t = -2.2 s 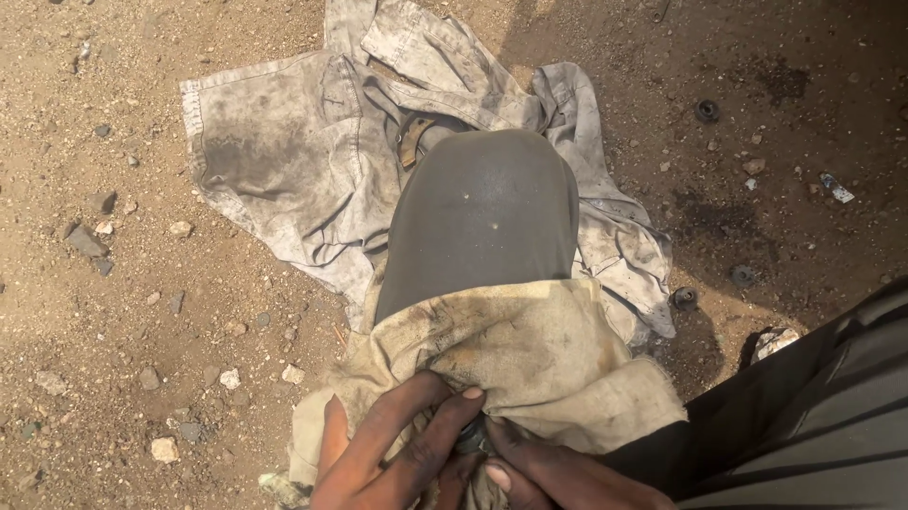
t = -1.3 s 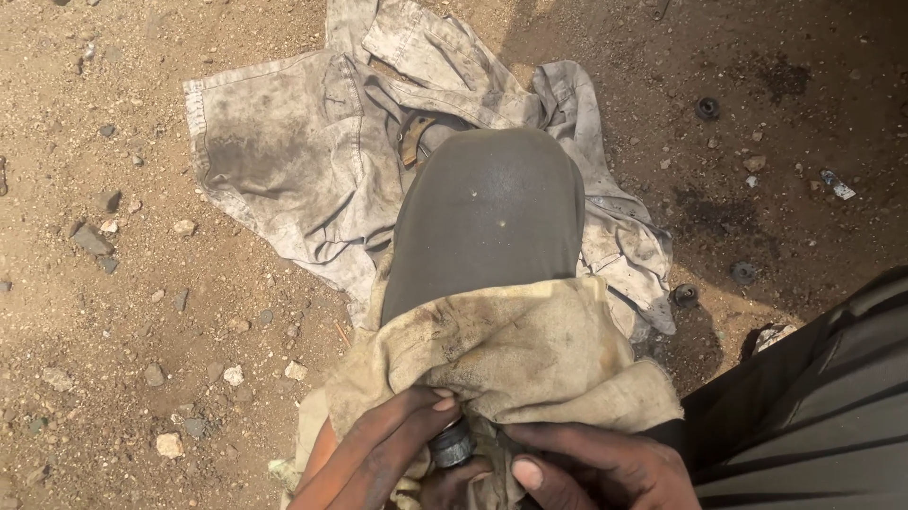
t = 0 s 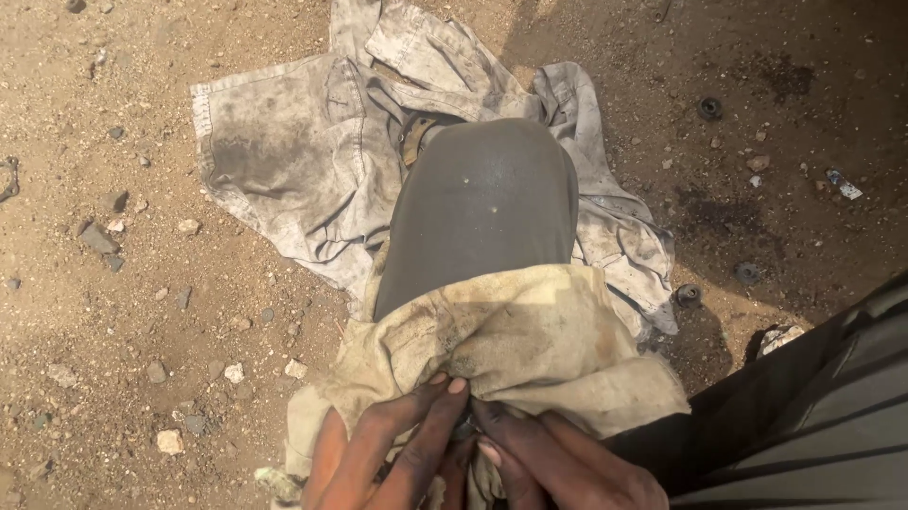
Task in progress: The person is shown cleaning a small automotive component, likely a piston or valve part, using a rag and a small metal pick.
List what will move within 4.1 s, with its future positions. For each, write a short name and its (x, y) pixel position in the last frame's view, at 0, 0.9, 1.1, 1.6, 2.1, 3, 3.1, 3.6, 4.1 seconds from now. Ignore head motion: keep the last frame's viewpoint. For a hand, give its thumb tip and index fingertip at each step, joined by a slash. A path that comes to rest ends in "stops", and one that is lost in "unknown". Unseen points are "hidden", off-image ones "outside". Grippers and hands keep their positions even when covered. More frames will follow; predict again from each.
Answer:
small dark cylindrical piston: (464, 426) (463, 416) (461, 407) (470, 404) (476, 416) (472, 410) (472, 415) (472, 401) (482, 403)
small flat metal blade: hidden (482, 432) (475, 409) (499, 418) (490, 432) (492, 413) (496, 429) (486, 409) (502, 425)
left hand: (466, 446)/(465, 395) (469, 428)/(459, 385) (467, 419)/(458, 373) (473, 425)/(466, 373) (478, 434)/(471, 379) (476, 422)/(466, 372) (474, 423)/(467, 373) (471, 423)/(468, 367) (483, 427)/(470, 369)
right hand: (494, 425)/(486, 397) (499, 440)/(494, 412) (499, 432)/(496, 398) (512, 444)/(505, 410) (509, 454)/(495, 412) (511, 430)/(506, 397) (508, 442)/(503, 405) (506, 431)/(503, 389) (523, 436)/(517, 400)

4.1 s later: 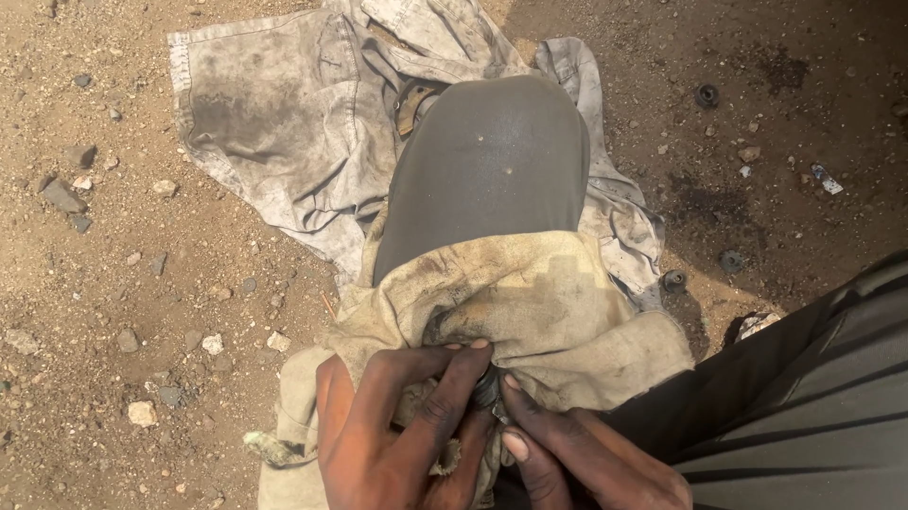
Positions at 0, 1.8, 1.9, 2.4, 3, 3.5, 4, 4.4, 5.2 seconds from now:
small dark cylindrical piston: (487, 387) (494, 380) (493, 383) (500, 384) (498, 382) (505, 385) (501, 388) (496, 382) (506, 386)
small flat metal blade: (501, 412) (533, 471) (580, 465) (510, 401) (502, 396) (507, 407) (505, 413) (500, 403) (505, 401)
left hand: (485, 412)/(476, 352) (489, 413)/(482, 348) (497, 419)/(487, 358) (494, 415)/(489, 359) (492, 411)/(496, 358) (504, 418)/(501, 362) (496, 414)/(498, 359) (495, 412)/(495, 355) (507, 414)/(503, 356)
right hand: (523, 424)/(516, 388) outside/(537, 476) (581, 499)/(557, 458) (529, 426)/(524, 371) (525, 441)/(513, 390) (532, 454)/(522, 395) (524, 447)/(522, 391) (517, 443)/(516, 377) (518, 455)/(520, 391)

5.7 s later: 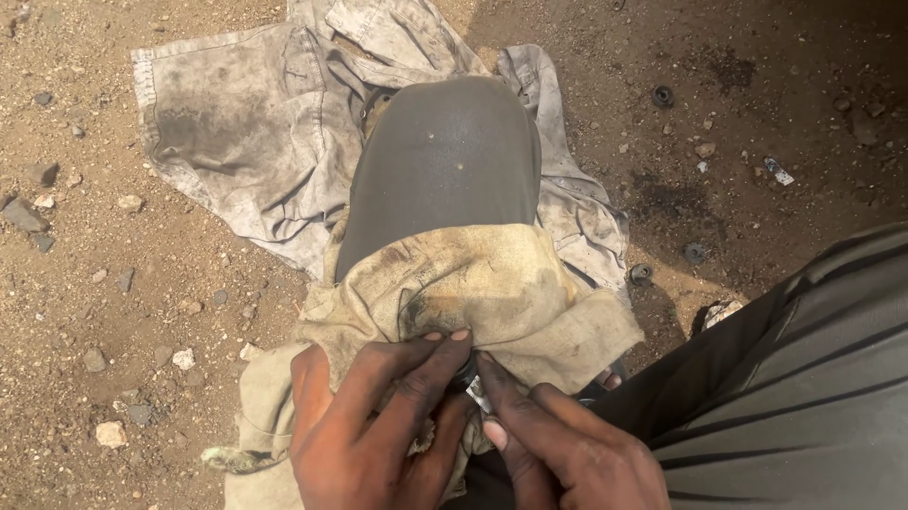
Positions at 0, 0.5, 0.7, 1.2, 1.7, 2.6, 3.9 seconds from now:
small dark cylindrical piston: (464, 373) (465, 383) (457, 377) (471, 368) (473, 371) (485, 371) (485, 369)
small flat metal blade: (480, 394) (482, 405) (475, 395) (485, 390) (482, 386) (496, 392) (506, 395)
left hand: (464, 397)/(459, 336) (470, 403)/(457, 348) (473, 399)/(460, 342) (481, 401)/(471, 340) (476, 401)/(478, 345) (469, 399)/(480, 336) (480, 396)/(471, 330)
right hand: (502, 423)/(496, 363) (503, 421)/(493, 370) (489, 428)/(475, 376) (497, 428)/(490, 368) (497, 415)/(496, 362) (505, 423)/(497, 369) (531, 425)/(528, 372)

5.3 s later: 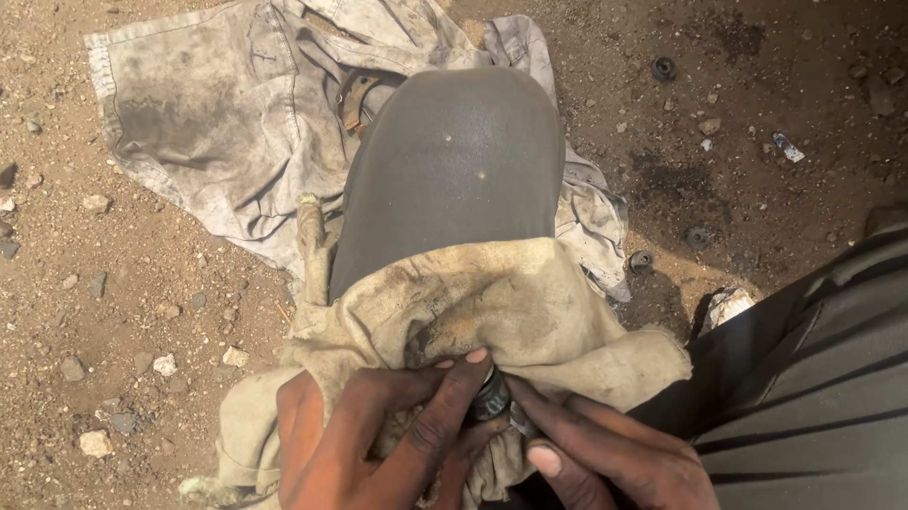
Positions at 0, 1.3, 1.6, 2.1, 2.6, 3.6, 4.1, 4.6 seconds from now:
small dark cylindrical piston: (490, 394) (482, 410) (476, 421) (478, 423) (472, 434) (493, 408) stops
small flat metal blade: (521, 419) (499, 430) (505, 452) (515, 447) (517, 460) (517, 431) stops
left hand: (498, 447)/(492, 378) (476, 434)/(481, 377) (486, 441)/(477, 384) (484, 460)/(486, 395) (477, 456)/(481, 400) (492, 433)/(497, 376) (485, 431)/(493, 376) (490, 432)/(489, 372)
right hand: (532, 443)/(517, 394) (522, 452)/(503, 407) (532, 467)/(505, 420) (534, 476)/(511, 415) (547, 492)/(523, 428) (526, 461)/(523, 400) (543, 453)/(537, 401) (526, 475)/(518, 406)

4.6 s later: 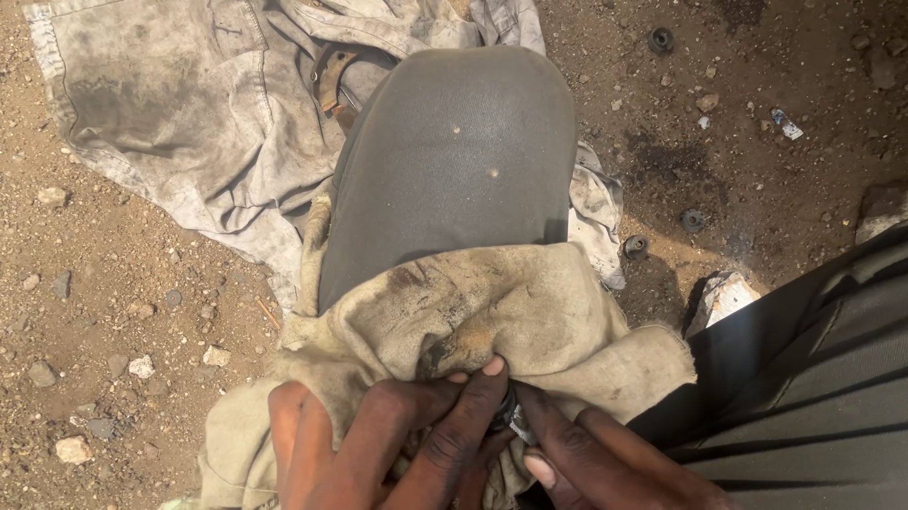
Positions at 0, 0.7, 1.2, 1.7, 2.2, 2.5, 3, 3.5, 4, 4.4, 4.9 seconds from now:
small dark cylindrical piston: (502, 408) (502, 423) (475, 414) (479, 416) (478, 396) (488, 392) (490, 370) (500, 368) (507, 377) (509, 371) (503, 377)
small flat metal blade: (521, 425) (519, 440) (504, 446) (508, 438) (492, 404) (513, 406) (492, 384) (497, 384) (503, 388) stops
left hand: (499, 432)/(498, 371) (499, 438)/(499, 382) (490, 429)/(482, 381) (494, 438)/(469, 394) (496, 414)/(483, 384) (475, 412)/(471, 377) (482, 398)/(485, 337) (497, 405)/(499, 358) (485, 402)/(504, 341) (497, 412)/(508, 345) (494, 420)/(503, 357)
right hand: (530, 468)/(520, 398) (543, 472)/(524, 400) (533, 469)/(516, 402) (537, 469)/(508, 423) (522, 425)/(501, 374) (536, 427)/(519, 374) (527, 424)/(515, 365) (513, 425)/(505, 369) (526, 419)/(513, 359) (534, 437)/(521, 379) (541, 423)/(526, 365)

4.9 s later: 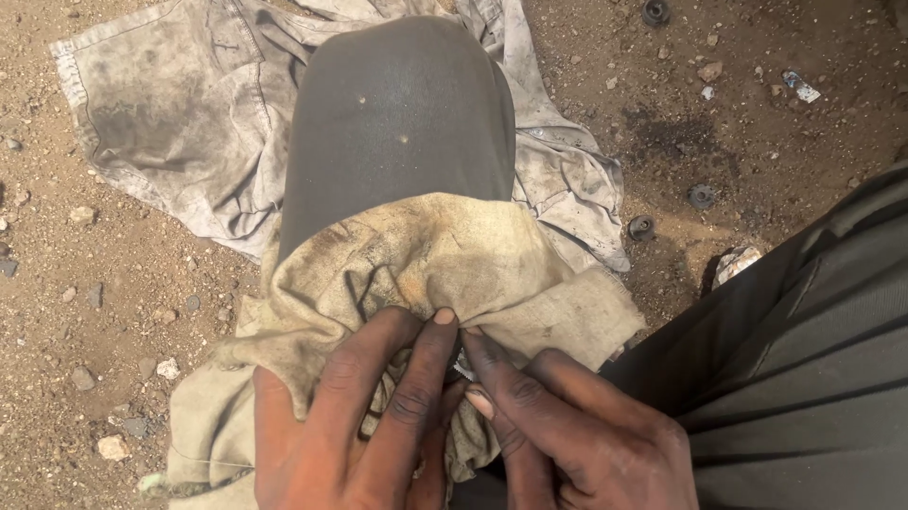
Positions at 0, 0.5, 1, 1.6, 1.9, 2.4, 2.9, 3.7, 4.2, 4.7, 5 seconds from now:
small dark cylindrical piston: (454, 357) (454, 357) (457, 352) (465, 362) (459, 347) (470, 365) (464, 362) (469, 362) (381, 417) (392, 410) (385, 404)
small flat metal blade: (465, 367) (463, 367) (476, 364) (482, 378) (471, 359) (496, 393) (480, 380) (488, 373) (527, 409) (436, 413) (419, 409)
left hand: (450, 402)/(448, 336) (450, 398)/(446, 328) (446, 380)/(435, 314) (458, 383)/(459, 312) (446, 386)/(447, 306) (451, 385)/(455, 309) (445, 397)/(451, 311) (442, 410)/(444, 327) (415, 454)/(369, 377) (393, 445)/(372, 362) (382, 445)/(364, 367)
right hand: (502, 405)/(483, 347) (495, 405)/(477, 342) (501, 394)/(494, 334) (495, 404)/(486, 348) (489, 392)/(487, 334) (506, 401)/(504, 354) (494, 401)/(491, 348) (505, 416)/(509, 355) (555, 458)/(549, 390) (459, 430)/(453, 386) (455, 431)/(436, 390)

